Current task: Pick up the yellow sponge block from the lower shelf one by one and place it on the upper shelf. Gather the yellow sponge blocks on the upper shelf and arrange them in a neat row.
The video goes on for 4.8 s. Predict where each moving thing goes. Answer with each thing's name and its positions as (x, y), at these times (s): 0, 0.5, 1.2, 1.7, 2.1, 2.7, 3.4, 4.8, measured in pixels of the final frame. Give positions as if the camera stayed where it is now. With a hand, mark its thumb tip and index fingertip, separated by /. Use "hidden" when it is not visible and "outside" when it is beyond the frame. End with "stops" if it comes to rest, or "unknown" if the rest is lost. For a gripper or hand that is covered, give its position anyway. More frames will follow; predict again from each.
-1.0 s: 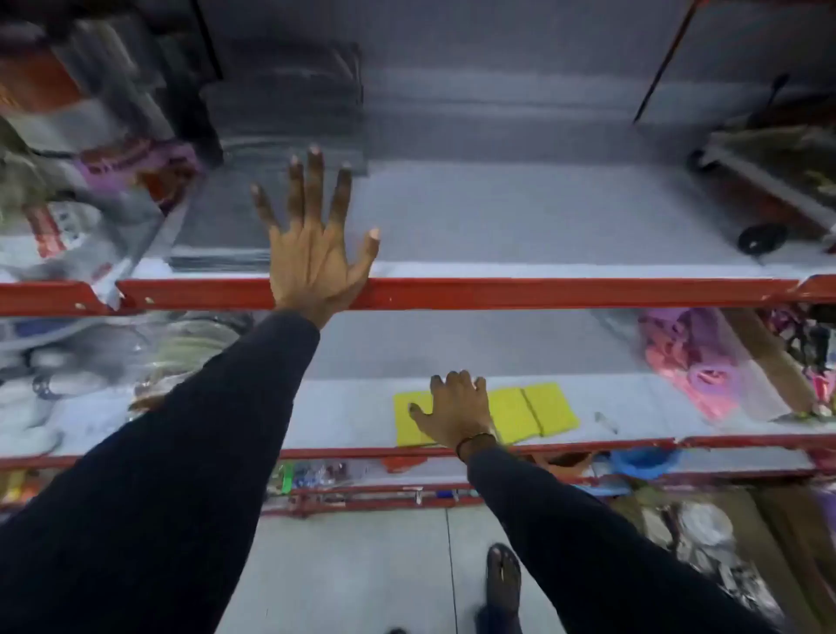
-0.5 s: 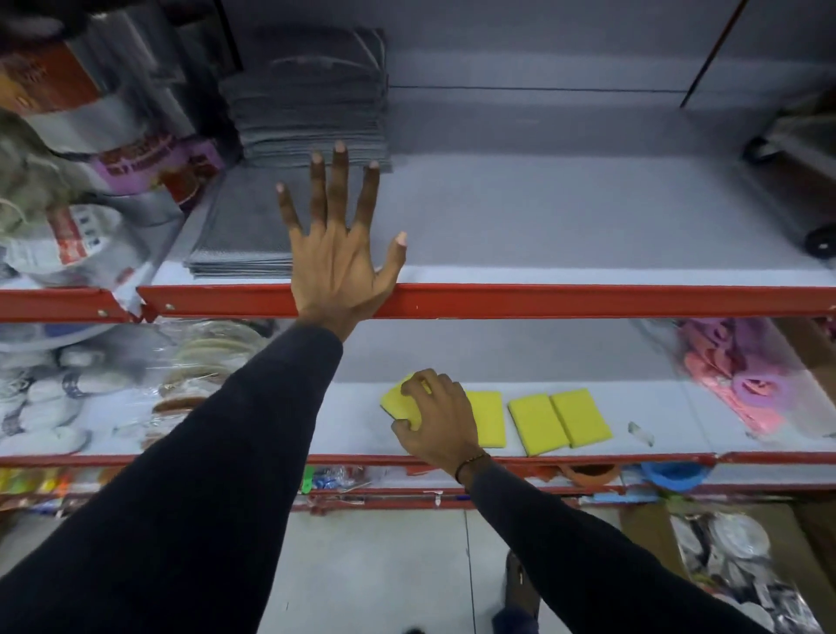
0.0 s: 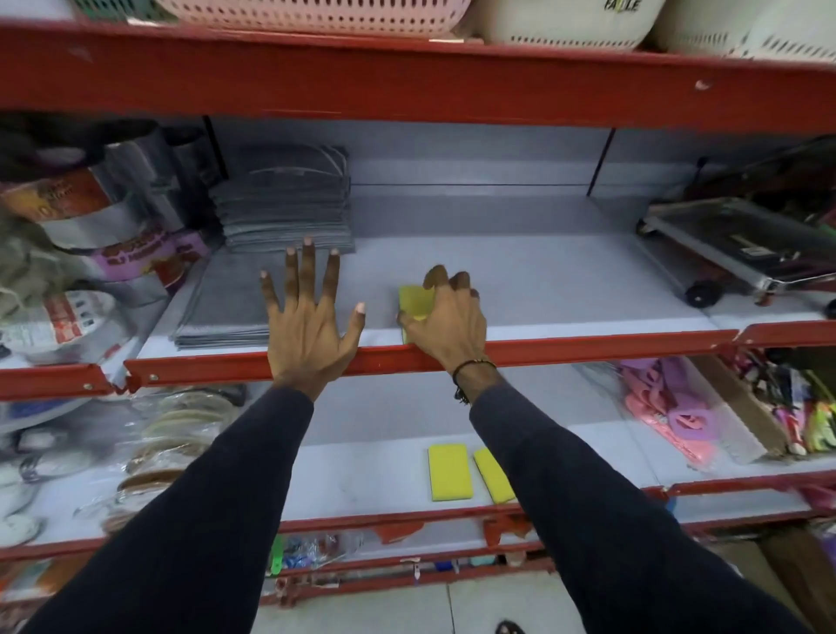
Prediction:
yellow sponge block: (419, 309) (426, 318) (426, 318) (426, 318) (426, 318) (426, 318) (426, 318) (483, 319)
yellow sponge block: (449, 472) (444, 467) (504, 275) (498, 314) stops
yellow sponge block: (494, 473) (494, 473) (494, 473) (498, 461) (440, 454) (544, 316) stops
yellow sponge block: (540, 461) (540, 461) (540, 461) (540, 461) (540, 461) (540, 461) (528, 433) (436, 320)
left hand: (359, 300)/(325, 246) (357, 302)/(324, 248) (361, 301)/(330, 243) (357, 307)/(333, 250) (359, 302)/(329, 247) (357, 308)/(332, 252) (359, 303)/(336, 249) (464, 381)/(449, 307)
right hand: (401, 312)/(429, 285) (424, 469)/(441, 445) (485, 289)/(504, 271) (490, 459)/(508, 446) (441, 478)/(447, 449) (541, 308)/(553, 309) (523, 462)/(543, 441) (506, 355)/(485, 336)

